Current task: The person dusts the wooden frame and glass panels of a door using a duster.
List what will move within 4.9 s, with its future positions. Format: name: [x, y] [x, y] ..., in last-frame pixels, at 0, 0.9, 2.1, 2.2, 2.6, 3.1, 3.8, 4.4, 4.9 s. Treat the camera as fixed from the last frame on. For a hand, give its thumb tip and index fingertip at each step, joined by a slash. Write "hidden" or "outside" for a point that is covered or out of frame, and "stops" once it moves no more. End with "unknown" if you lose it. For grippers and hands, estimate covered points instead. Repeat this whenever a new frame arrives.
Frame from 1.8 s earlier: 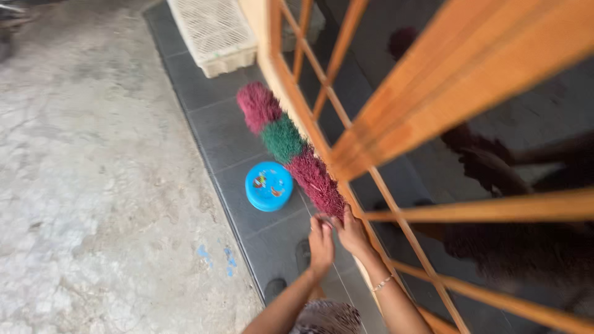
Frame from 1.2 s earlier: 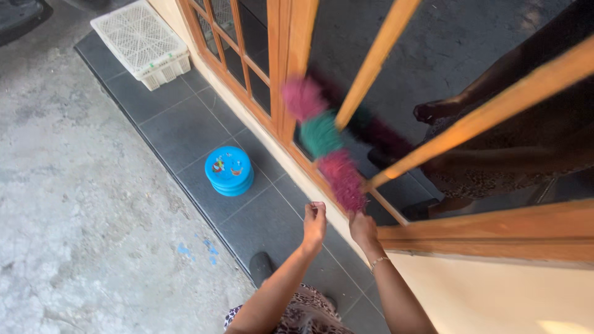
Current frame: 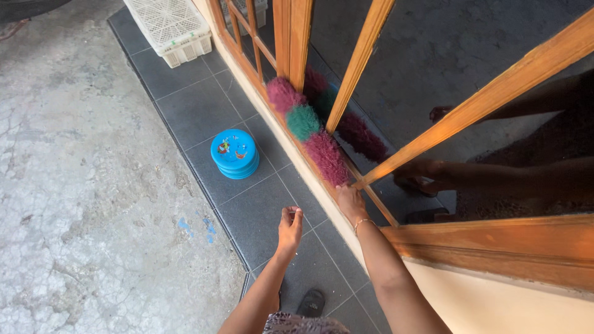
pink and green duster: [317, 144] [352, 211] [376, 240] [382, 271] [363, 230] [346, 192] [387, 109] [433, 63] outside
left hand: [299, 210]/[298, 210] [334, 233]/[332, 235] [362, 280]/[353, 275] [360, 282]/[351, 278] [346, 278]/[338, 275] [336, 255]/[330, 251] [361, 197]/[353, 194] [413, 134]/[405, 131] [414, 101]/[409, 96]
right hand: [338, 187]/[343, 191] [373, 245]/[374, 243] [405, 286]/[409, 287] [396, 285]/[400, 286] [380, 265]/[384, 267] [361, 227]/[362, 240] [429, 141]/[404, 150] [482, 126]/[498, 128] [538, 81]/[523, 73]

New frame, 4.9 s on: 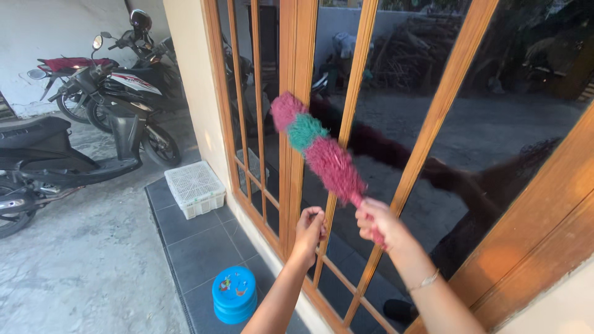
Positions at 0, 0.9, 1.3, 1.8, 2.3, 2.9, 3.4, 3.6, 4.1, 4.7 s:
pink and green duster: [324, 158] [329, 34] outside outside outside outside outside outside outside outside
left hand: [322, 212]/[322, 211] [330, 190]/[329, 187] [328, 173]/[327, 167] [372, 124]/[370, 116] [375, 132]/[372, 124] [371, 131]/[367, 124] [466, 149]/[464, 136] [505, 150]/[498, 136] [504, 151]/[498, 139] outside/[592, 136]
right hand: [363, 197]/[359, 194] [372, 80]/[371, 72] [442, 7]/outside outside outside outside outside outside outside outside

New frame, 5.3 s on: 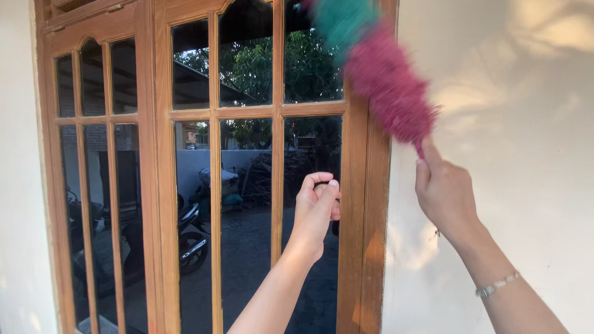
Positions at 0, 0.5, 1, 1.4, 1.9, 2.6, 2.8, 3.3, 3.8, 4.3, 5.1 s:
pink and green duster: [374, 61] [329, 86] [272, 128] [308, 189] [367, 143] [311, 316] [273, 224] [217, 214] [225, 319] outside [358, 232]
left hand: [335, 181]/[334, 178] [322, 191]/[320, 187] [264, 214]/[264, 214] [266, 224]/[265, 224] [312, 240]/[311, 239] [266, 272]/[273, 275] [214, 285]/[223, 287] [132, 301]/[149, 300] [132, 306]/[150, 307] outside outside
right hand: [415, 168]/[416, 143] [385, 189]/[385, 160] [349, 207]/[339, 183] [414, 221]/[378, 200] [468, 218]/[462, 194] [395, 320]/[361, 307] [351, 262]/[329, 251] [278, 255]/[268, 234] [280, 311]/[269, 300] outside outside/[434, 315]

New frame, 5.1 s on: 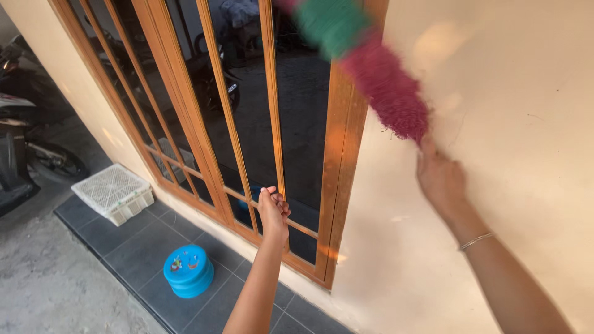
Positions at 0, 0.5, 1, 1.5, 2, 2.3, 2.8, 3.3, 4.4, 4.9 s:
pink and green duster: [369, 63] [263, 118] [241, 182] [251, 221] [306, 253] [261, 173] [248, 212] [242, 230] [282, 267] [294, 300]
left hand: [263, 189]/[276, 189] [199, 201]/[213, 200] [176, 206]/[187, 204] [167, 215]/[179, 215] [215, 217]/[225, 219] [227, 225]/[238, 227] [205, 238]/[216, 238] [175, 238]/[186, 240] [211, 246]/[221, 248] [204, 276]/[215, 279]
right hand: [421, 157]/[427, 142] [324, 182]/[311, 161] [276, 201]/[267, 187] [266, 219]/[272, 221] [328, 251]/[319, 243] [315, 223]/[308, 206] [290, 233]/[280, 219] [260, 235]/[260, 234] [290, 257]/[291, 259] [301, 295]/[304, 293]

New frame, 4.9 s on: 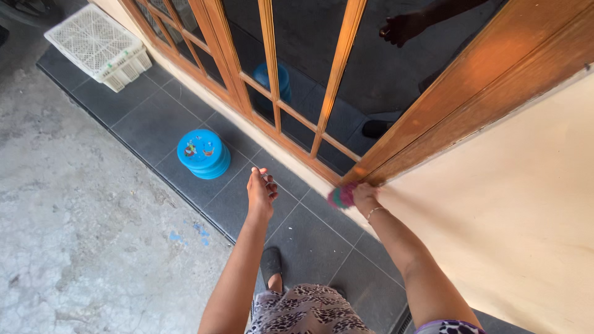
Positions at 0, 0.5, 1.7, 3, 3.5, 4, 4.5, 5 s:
pink and green duster: [346, 196] [328, 204] [282, 196] [247, 146] [246, 124] [229, 147] [297, 82] outside
left hand: [255, 168]/[267, 171] [287, 186]/[294, 192] [266, 198]/[267, 203] [201, 184]/[209, 189] [194, 181]/[204, 185] [239, 176]/[238, 180] [271, 136]/[281, 134] [329, 73]/[340, 67]
right hand: [356, 194]/[358, 191] [339, 234]/[340, 239] [297, 236]/[292, 233] [245, 167]/[247, 169] [254, 139]/[258, 138] [246, 191]/[243, 189] [328, 143]/[339, 143] [456, 53]/[462, 68]

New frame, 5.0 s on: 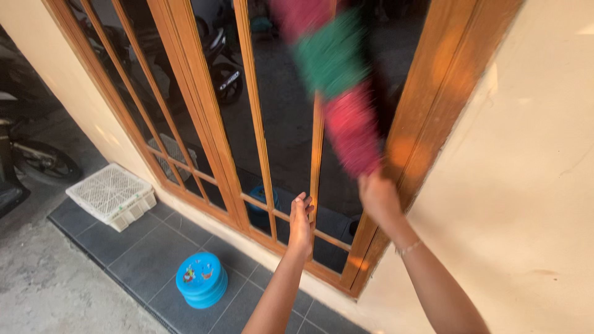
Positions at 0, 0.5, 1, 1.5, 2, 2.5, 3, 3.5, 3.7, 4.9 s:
pink and green duster: [343, 95] outside outside hidden hidden hidden hidden hidden hidden hidden
left hand: [298, 200]/[304, 195] [295, 152]/[303, 148] outside outside outside unknown
right hand: [363, 177]/[371, 183] outside [363, 31]/outside outside unknown

